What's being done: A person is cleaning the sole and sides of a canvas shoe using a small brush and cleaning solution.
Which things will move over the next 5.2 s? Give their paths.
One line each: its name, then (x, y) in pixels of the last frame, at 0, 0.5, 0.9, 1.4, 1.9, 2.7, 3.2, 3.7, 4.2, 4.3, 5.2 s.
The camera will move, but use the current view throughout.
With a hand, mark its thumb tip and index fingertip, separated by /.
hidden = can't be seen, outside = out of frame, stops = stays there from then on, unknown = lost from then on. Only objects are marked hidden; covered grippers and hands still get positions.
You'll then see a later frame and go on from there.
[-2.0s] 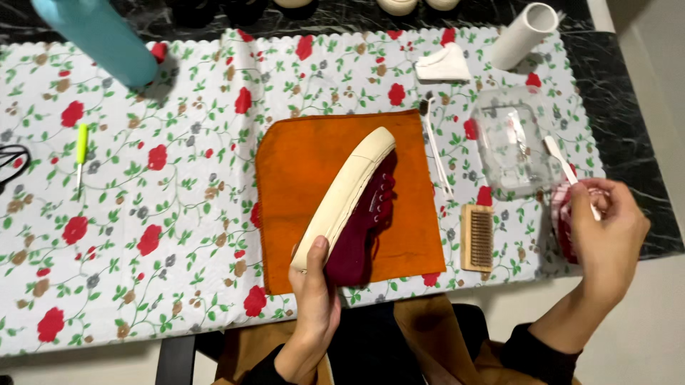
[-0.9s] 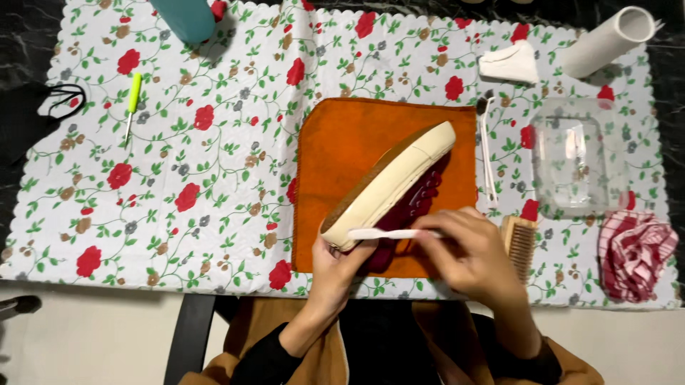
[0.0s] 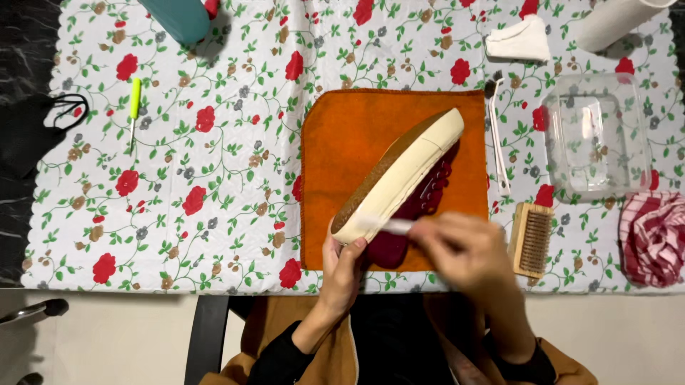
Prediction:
white toothbrush: (405, 227) (428, 204) (419, 225) (451, 196) (440, 203) (460, 173) (468, 171) (473, 164) (469, 168) (478, 155) (487, 151)
left hand: (362, 239)/(354, 208) (358, 241)/(349, 210) (361, 239)/(350, 207) (357, 226)/(360, 210) (352, 220)/(360, 205) (358, 225)/(361, 208) stops
right hand: (415, 225)/(414, 235) (429, 219)/(428, 227) (431, 223)/(428, 233) (449, 214)/(438, 213) (448, 210)/(441, 204) (472, 178)/(468, 171) (473, 182)/(467, 178) (475, 175)/(467, 169) (476, 175)/(475, 166) (486, 170)/(480, 164) (493, 164)/(489, 159)

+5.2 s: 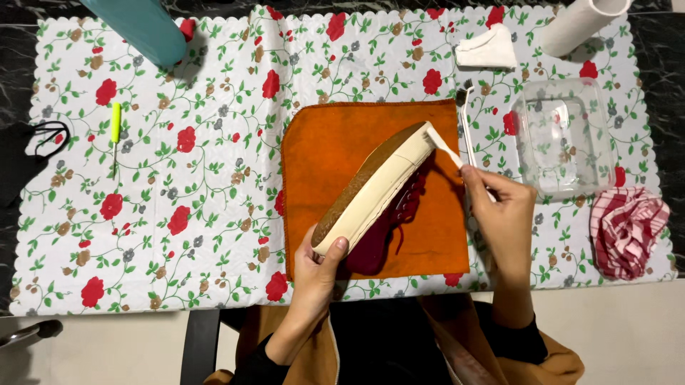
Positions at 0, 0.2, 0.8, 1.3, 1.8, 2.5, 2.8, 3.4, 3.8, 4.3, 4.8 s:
white toothbrush: (459, 164) (452, 174) (447, 177) (430, 184) (424, 195) (383, 253) (382, 254) (366, 271) (366, 272) (364, 270) (369, 255)
left hand: (344, 238)/(342, 221) (343, 240)/(341, 221) (335, 232)/(341, 217) (334, 233)/(341, 218) (334, 234)/(342, 219) (328, 239)/(341, 229) (325, 239)/(340, 227) (325, 237)/(341, 222) (328, 237)/(341, 225) (314, 245)/(335, 231) (345, 259)/(344, 227)
right hand: (465, 176)/(462, 171) (454, 183)/(452, 174) (448, 190)/(442, 183) (438, 189)/(432, 180) (436, 199)/(427, 193) (389, 256)/(387, 251) (383, 264)/(382, 256) (362, 274)/(371, 273) (359, 274)/(370, 276) (359, 276)/(367, 269) (382, 258)/(378, 251)

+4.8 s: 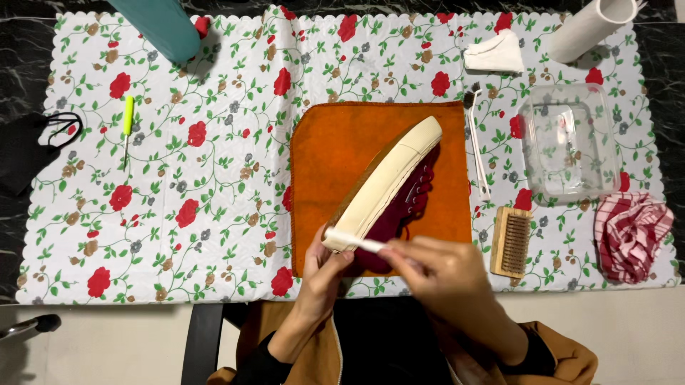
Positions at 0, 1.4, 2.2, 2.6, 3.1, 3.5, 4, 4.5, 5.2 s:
white toothbrush: (376, 247) (419, 213) (424, 213) (444, 192) (449, 186) (443, 194) (451, 181) (438, 189) (477, 176)
left hand: (351, 252)/(349, 221) (354, 240)/(350, 217) (354, 232)/(347, 217) (368, 242)/(353, 226) (373, 256)/(352, 229) (375, 246)/(354, 213) (381, 247)/(368, 226) (385, 251)/(371, 224) (378, 266)/(370, 223)
right hand: (389, 251)/(385, 243) (418, 231)/(409, 229) (451, 196)/(443, 197) (443, 207)/(438, 206) (457, 194)/(449, 192) (453, 199)/(445, 199) (455, 192)/(447, 191) (441, 195)/(435, 193) (487, 175)/(469, 188)

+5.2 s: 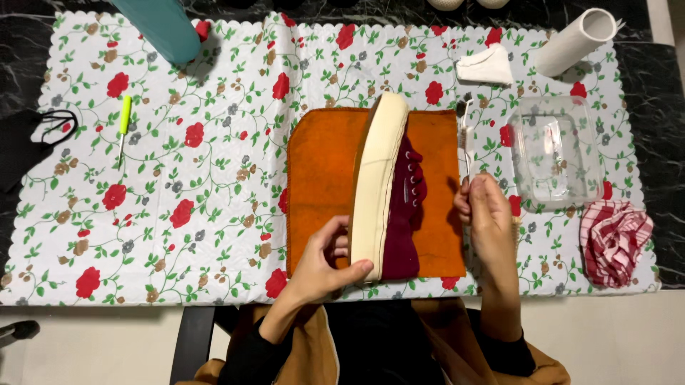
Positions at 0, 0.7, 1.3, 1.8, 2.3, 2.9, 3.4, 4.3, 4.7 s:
maroon canvas shoe with cream sole: (385, 190) (368, 191) (394, 179) (395, 173) (392, 171) (396, 171) stops
white toothbrush: (469, 182) (462, 181) (609, 196) (595, 157) (436, 129) (440, 127) (434, 130) (440, 119) (421, 152)
left hand: (373, 269)/(365, 227) (361, 274)/(356, 201) (371, 249)/(386, 167) (370, 241)/(384, 183) (374, 238)/(375, 179) (376, 241)/(378, 183) (375, 245)/(380, 176) stops
right hand: (478, 181)/(461, 194) (472, 198)/(458, 183) (639, 195)/(621, 196) (611, 167)/(606, 190) (443, 131)/(444, 126) (444, 135)/(442, 122) (439, 139)/(438, 127) (446, 129)/(450, 116) (435, 143)/(439, 135)

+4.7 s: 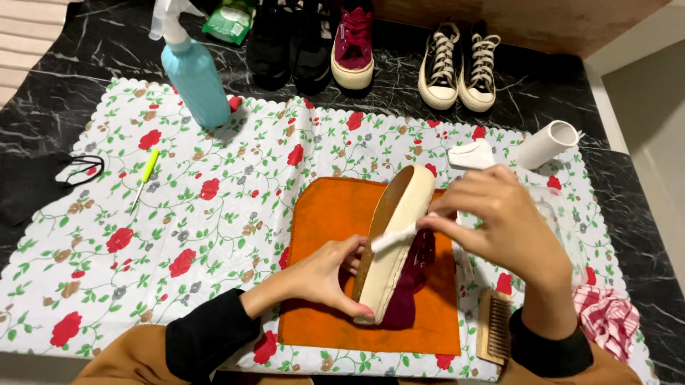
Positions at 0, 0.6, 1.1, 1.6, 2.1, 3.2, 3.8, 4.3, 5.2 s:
white toothbrush: (418, 226) (430, 222) (440, 205) (440, 216) (433, 217) (433, 204) (432, 214) (458, 183) (451, 193)
right hand: (431, 220)/(434, 213) (443, 217)/(449, 210) (451, 204)/(454, 196) (450, 220)/(450, 208) (451, 208)/(448, 198) (450, 193)/(452, 190) (448, 209)/(449, 203) (465, 178)/(472, 178) (464, 180)/(463, 179)

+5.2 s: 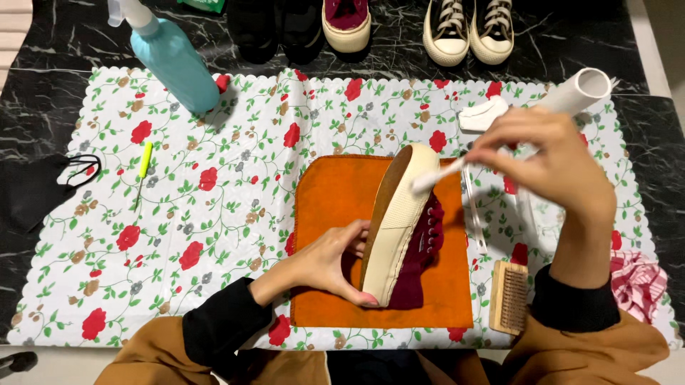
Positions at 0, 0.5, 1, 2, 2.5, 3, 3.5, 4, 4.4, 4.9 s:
maroon canvas shoe with cream sole: (401, 227) (401, 227) (401, 227) (401, 225) (400, 226) (402, 227) (396, 231) (401, 241) stops
white toothbrush: (459, 165) (466, 147) (450, 163) (465, 156) (465, 142) (584, 157) (627, 245) (572, 195) (460, 161) (459, 162)
left hand: (372, 302)/(385, 229) (372, 304)/(384, 231) (373, 302)/(384, 228) (373, 302)/(384, 229) (374, 302)/(382, 233) (371, 301)/(386, 229) (372, 299)/(388, 229) (373, 301)/(396, 226) (375, 290)/(399, 244) (379, 295)/(402, 239)
right hand: (473, 150)/(472, 148) (469, 150)/(469, 150) (455, 171)/(453, 164) (469, 148)/(473, 151) (467, 144)/(462, 148) (594, 153)/(599, 158) (642, 245)/(647, 252) (585, 206)/(582, 196) (465, 153)/(477, 162) (463, 153)/(470, 162)

